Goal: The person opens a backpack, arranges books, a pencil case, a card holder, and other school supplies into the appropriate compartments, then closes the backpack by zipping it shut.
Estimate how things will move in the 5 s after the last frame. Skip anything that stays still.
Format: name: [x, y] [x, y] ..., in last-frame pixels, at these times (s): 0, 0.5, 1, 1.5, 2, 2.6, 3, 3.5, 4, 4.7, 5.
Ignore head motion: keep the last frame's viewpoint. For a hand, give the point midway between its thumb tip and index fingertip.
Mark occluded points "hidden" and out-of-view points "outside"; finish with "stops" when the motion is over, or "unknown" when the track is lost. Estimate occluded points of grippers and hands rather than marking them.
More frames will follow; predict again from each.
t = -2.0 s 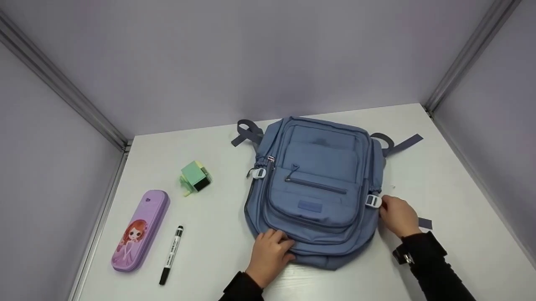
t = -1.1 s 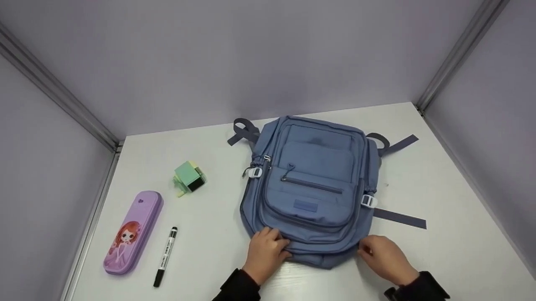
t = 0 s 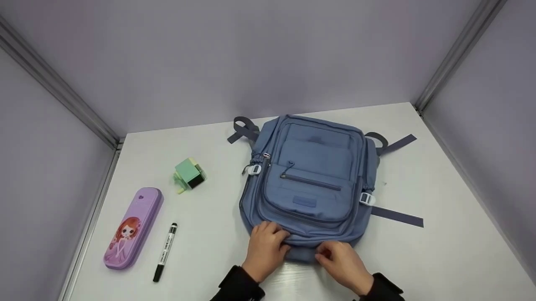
blue backpack: [310, 187] [310, 189] [310, 188] [310, 188] [315, 189] [319, 189] stops
left hand: [289, 238] [309, 250] [314, 254] [293, 249] [250, 235] [246, 230] [252, 234] [250, 236] [248, 211] [245, 174] [245, 175]
right hand: [316, 254] [336, 245] [332, 242] [339, 235] [348, 235] [359, 230] [302, 235] [290, 230] [295, 232] stops

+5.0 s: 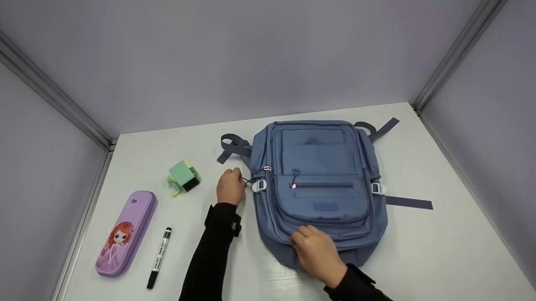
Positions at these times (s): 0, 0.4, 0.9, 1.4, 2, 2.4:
left hand: [242, 177] [237, 183] [240, 189] [257, 173] stops
right hand: [293, 239] [292, 241] [303, 245] [322, 234] [337, 245] [339, 243]

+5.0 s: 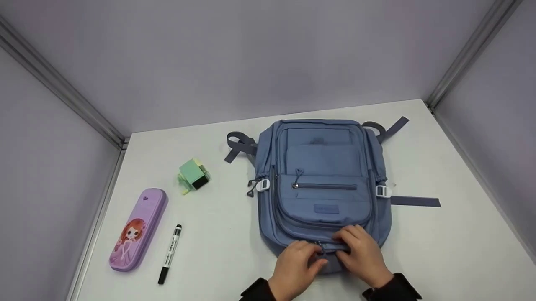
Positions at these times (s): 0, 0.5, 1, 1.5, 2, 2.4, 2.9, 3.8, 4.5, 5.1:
left hand: [324, 254] [306, 244] [308, 248] [303, 248] [303, 248] [301, 250] [300, 251] [303, 249] [220, 185] [204, 186]
right hand: [337, 242] [325, 247] [327, 250] [361, 238] [381, 231] [389, 213] [382, 189] [379, 195] [339, 229] [343, 220]

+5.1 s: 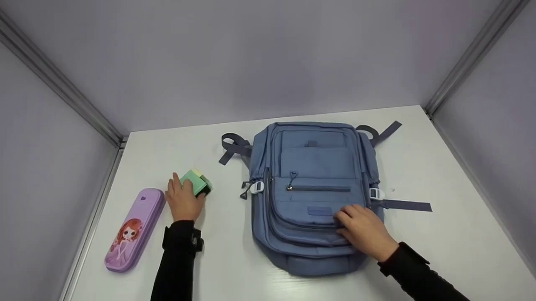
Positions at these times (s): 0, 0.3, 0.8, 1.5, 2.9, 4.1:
green pencil sharpener: [196, 183] [201, 191] [209, 199] [312, 209] [299, 215] [299, 215]
purple cartoon pencil case: [136, 229] [136, 229] [136, 229] [136, 229] [136, 230] [290, 217]
left hand: [198, 188] [201, 193] [207, 198] [306, 207] [129, 249] [260, 221]
right hand: [336, 222] [337, 221] [345, 199] [354, 165] [353, 168] [354, 169]

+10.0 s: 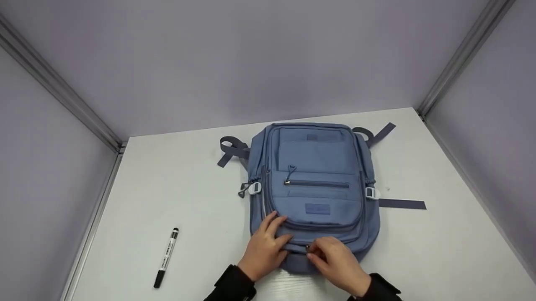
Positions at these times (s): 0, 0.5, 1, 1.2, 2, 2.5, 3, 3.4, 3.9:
left hand: [290, 241] [309, 253] [315, 259] [312, 255] [271, 235] [249, 218] [251, 184] [253, 167] [255, 157]
right hand: [309, 251] [334, 246] [329, 246] stops

